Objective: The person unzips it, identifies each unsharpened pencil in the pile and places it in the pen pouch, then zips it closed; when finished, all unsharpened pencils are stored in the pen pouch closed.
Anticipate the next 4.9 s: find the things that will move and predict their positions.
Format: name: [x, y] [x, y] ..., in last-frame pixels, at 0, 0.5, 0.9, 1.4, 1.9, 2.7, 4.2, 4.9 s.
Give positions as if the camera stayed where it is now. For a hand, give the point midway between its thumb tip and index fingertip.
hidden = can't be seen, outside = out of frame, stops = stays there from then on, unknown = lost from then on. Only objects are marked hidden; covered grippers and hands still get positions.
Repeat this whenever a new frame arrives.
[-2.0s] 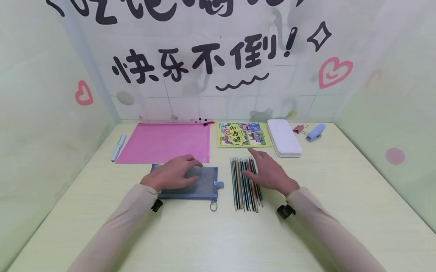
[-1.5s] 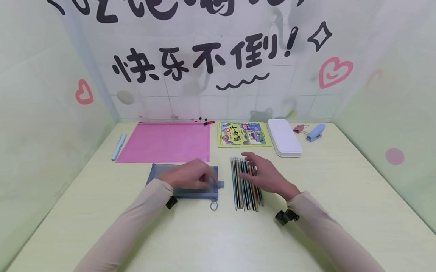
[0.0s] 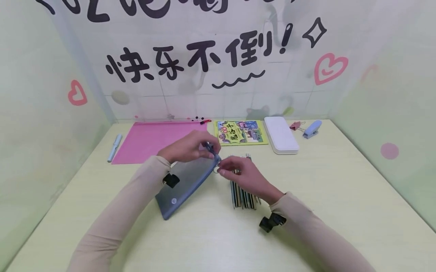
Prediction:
blue mesh pen pouch: [185, 181] [192, 188] [199, 193] [201, 186] [199, 176] [195, 174] [207, 169] [203, 179]
left hand: [217, 158] [221, 147] [218, 145] [209, 139] [197, 130] [196, 126] [192, 152] [198, 159]
right hand: [219, 170] [221, 152] [221, 151] [218, 159] [216, 174] [213, 190] [228, 170] [216, 178]

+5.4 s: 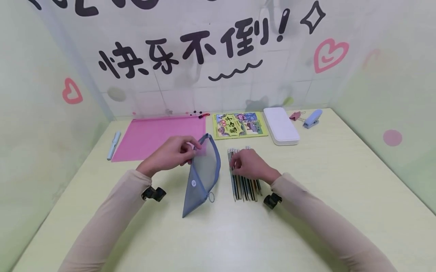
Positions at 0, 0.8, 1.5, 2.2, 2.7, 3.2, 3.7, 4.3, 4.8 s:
dark green unsharpened pencil: hidden [230, 176] [232, 177] [213, 160] [205, 167] hidden hidden hidden hidden
right hand: [232, 172] [229, 175] [230, 174] [212, 155] [204, 166] [229, 161] [238, 172] [236, 174] [228, 177]

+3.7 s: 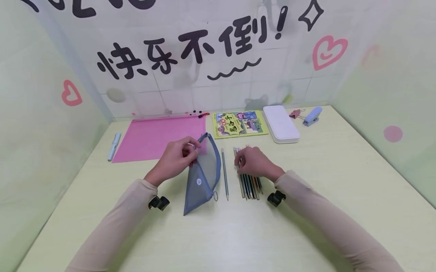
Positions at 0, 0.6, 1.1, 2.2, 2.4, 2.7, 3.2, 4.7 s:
tan unsharpened pencil: [240, 174] [238, 174] [235, 179] [206, 164] hidden hidden hidden hidden
right hand: [239, 171] [236, 173] [229, 176] [204, 162] [213, 158] [237, 166] [245, 174] [239, 171]

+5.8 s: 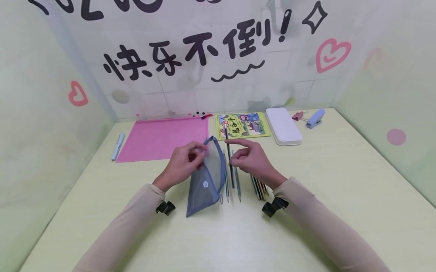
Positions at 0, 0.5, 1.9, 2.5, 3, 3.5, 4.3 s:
dark green unsharpened pencil: [230, 159] [219, 161] hidden hidden hidden hidden hidden
dark green unsharpened pencil: hidden hidden [256, 175] [252, 175] [251, 176] [253, 177] [234, 162]
right hand: [229, 153] [219, 153] [253, 173] [247, 173] [246, 173] [245, 173] [228, 152]

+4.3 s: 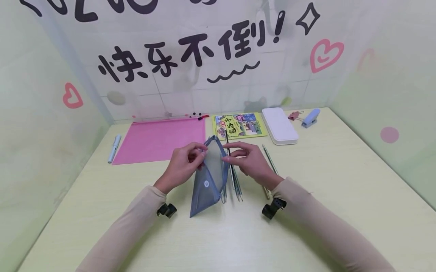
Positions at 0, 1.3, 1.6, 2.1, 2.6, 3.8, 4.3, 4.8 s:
tan unsharpened pencil: [259, 175] [259, 175] [259, 175] [259, 175] [256, 175] [246, 168] [228, 161] [218, 160]
red sharpened pencil: [259, 170] [259, 170] [259, 170] [259, 168] [257, 168] hidden hidden [270, 164]
right hand: [224, 153] [244, 150] [260, 157] [257, 171] [252, 173] [242, 166] [223, 150] [210, 170]

